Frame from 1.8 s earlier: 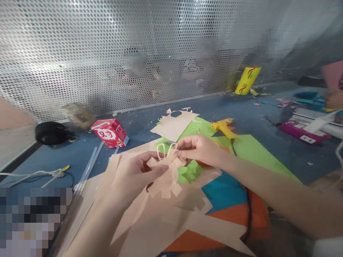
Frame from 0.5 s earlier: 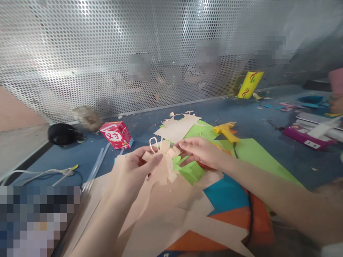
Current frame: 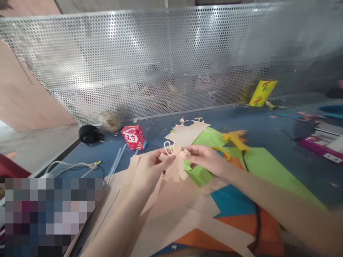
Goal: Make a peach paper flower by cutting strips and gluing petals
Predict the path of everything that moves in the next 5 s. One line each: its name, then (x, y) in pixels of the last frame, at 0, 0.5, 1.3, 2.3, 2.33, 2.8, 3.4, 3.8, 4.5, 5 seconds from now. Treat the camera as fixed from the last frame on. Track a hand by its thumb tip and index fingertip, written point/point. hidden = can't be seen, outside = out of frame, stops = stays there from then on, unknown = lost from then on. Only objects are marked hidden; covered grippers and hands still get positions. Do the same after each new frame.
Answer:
peach paper flower with green leaves: (176, 163) (179, 166) (180, 168) (179, 169) (178, 170) (183, 173) (183, 174) (181, 172) (173, 160) (164, 152)
left hand: (174, 155)/(172, 155) (178, 159)/(175, 158) (179, 161)/(176, 160) (178, 161)/(175, 152) (179, 161)/(175, 153) (182, 163)/(180, 155) (182, 164)/(180, 155) (180, 163)/(178, 154) (172, 152)/(167, 149) (161, 146)/(153, 145)
right hand: (183, 157)/(181, 157) (185, 154)/(184, 157) (184, 155)/(183, 153) (183, 160)/(183, 163) (183, 161)/(183, 163) (186, 157)/(181, 153) (190, 154)/(182, 154) (191, 154)/(187, 155) (195, 143)/(194, 143) (189, 153)/(187, 154)

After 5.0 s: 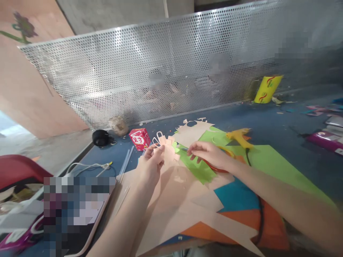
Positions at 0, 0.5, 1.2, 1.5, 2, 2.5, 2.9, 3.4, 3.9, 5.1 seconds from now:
peach paper flower with green leaves: (168, 151) (181, 161) (182, 165) (183, 166) (184, 170) (149, 160) (136, 174) (143, 162) (164, 162) (180, 162)
left hand: (165, 146)/(158, 145) (179, 154)/(173, 149) (183, 159)/(178, 153) (183, 160)/(179, 154) (182, 163)/(179, 158) (148, 156)/(143, 151) (129, 168)/(126, 162) (142, 155)/(137, 149) (163, 155)/(159, 148) (177, 155)/(171, 148)
right hand: (192, 152)/(190, 153) (187, 151)/(184, 150) (190, 156)/(187, 154) (191, 156)/(187, 155) (190, 160)/(188, 159) (190, 159)/(187, 162) (191, 158)/(188, 162) (190, 157)/(189, 162) (189, 157)/(188, 161) (186, 164)/(191, 165)

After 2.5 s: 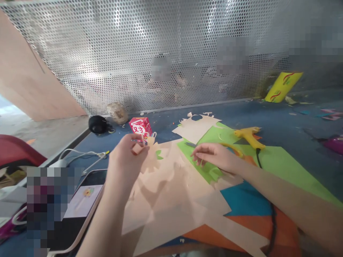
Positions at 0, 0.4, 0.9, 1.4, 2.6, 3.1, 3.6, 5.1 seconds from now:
peach paper flower with green leaves: (151, 152) (135, 166) (143, 154) (168, 155) (185, 157) (190, 158) (191, 159) (186, 156)
left hand: (149, 148)/(144, 141) (128, 158)/(124, 152) (143, 146)/(137, 139) (168, 148)/(162, 140) (184, 149)/(176, 141) (187, 151)/(181, 143) (188, 151)/(183, 144) (185, 148)/(179, 144)
right hand: (196, 155)/(193, 158) (197, 154)/(194, 158) (197, 153)/(195, 158) (195, 153)/(193, 157) (192, 160)/(198, 162) (192, 162)/(195, 163) (192, 166)/(194, 164) (207, 140)/(209, 148)

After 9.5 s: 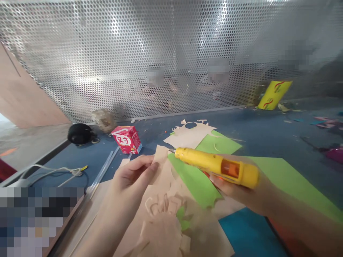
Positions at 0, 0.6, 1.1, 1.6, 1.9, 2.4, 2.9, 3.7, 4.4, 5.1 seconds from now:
peach paper flower with green leaves: (163, 228) (163, 228) (165, 229) (167, 204) (167, 202) (181, 203) (190, 183) (191, 178) (182, 186) (183, 180)
yellow hot glue gun: (215, 163) (239, 139) (240, 150) stops
peach paper strip: (159, 160) (158, 155) (156, 153) (154, 150) (154, 149) (157, 150) (153, 152) (145, 159) (146, 157) (147, 157)
left hand: (157, 163)/(157, 165) (155, 157)/(157, 158) (153, 157)/(156, 154) (152, 155)/(153, 150) (147, 153)/(151, 150) (151, 153)/(157, 147) (151, 155)/(153, 152) (153, 159)/(150, 154) (158, 160)/(153, 160) (157, 156)/(154, 157)
right hand: (208, 174)/(211, 180) (238, 146)/(246, 140) (174, 225)/(184, 204) (174, 217)/(179, 187) (176, 203)/(172, 179) (180, 198)/(184, 189) (192, 172)/(193, 165) (195, 170)/(198, 169) (184, 182)/(188, 178) (186, 173)/(194, 174)

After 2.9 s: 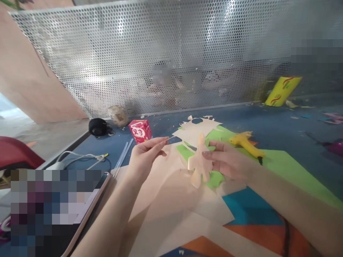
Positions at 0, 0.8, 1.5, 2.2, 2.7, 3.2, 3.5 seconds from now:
peach paper flower with green leaves: (200, 161) (201, 157) (193, 165) (193, 161) stops
peach paper strip: (167, 139) (162, 144) (162, 144) (162, 144) (164, 143) (166, 143) (167, 144)
left hand: (166, 142)/(167, 139) (169, 144)/(165, 141) (171, 146)/(166, 146) (170, 143)/(168, 144) (173, 146)/(170, 149) (176, 147)/(172, 151) (175, 149)/(172, 153)
right hand: (202, 153)/(202, 150) (204, 152)/(206, 151) (194, 162)/(197, 161) (196, 156)/(202, 158) (197, 155)/(203, 156) (197, 157)/(203, 158) (195, 159)/(201, 159)

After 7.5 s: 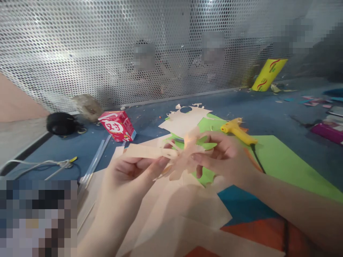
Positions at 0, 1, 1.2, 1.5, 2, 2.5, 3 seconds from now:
peach paper strip: (146, 151) (149, 149) (141, 151) (144, 149) (144, 148) (148, 137) (146, 147)
left hand: (168, 157)/(168, 157) (165, 157)/(164, 161) (165, 157)/(165, 156) (166, 156)/(165, 161) (168, 156)/(160, 156) (179, 157)/(164, 138) (176, 153)/(168, 151)
right hand: (190, 157)/(204, 152) (188, 160)/(201, 151) (188, 158)/(200, 152) (190, 159)/(200, 154) (189, 160)/(199, 154) (189, 158)/(198, 148) (186, 159)/(192, 155)

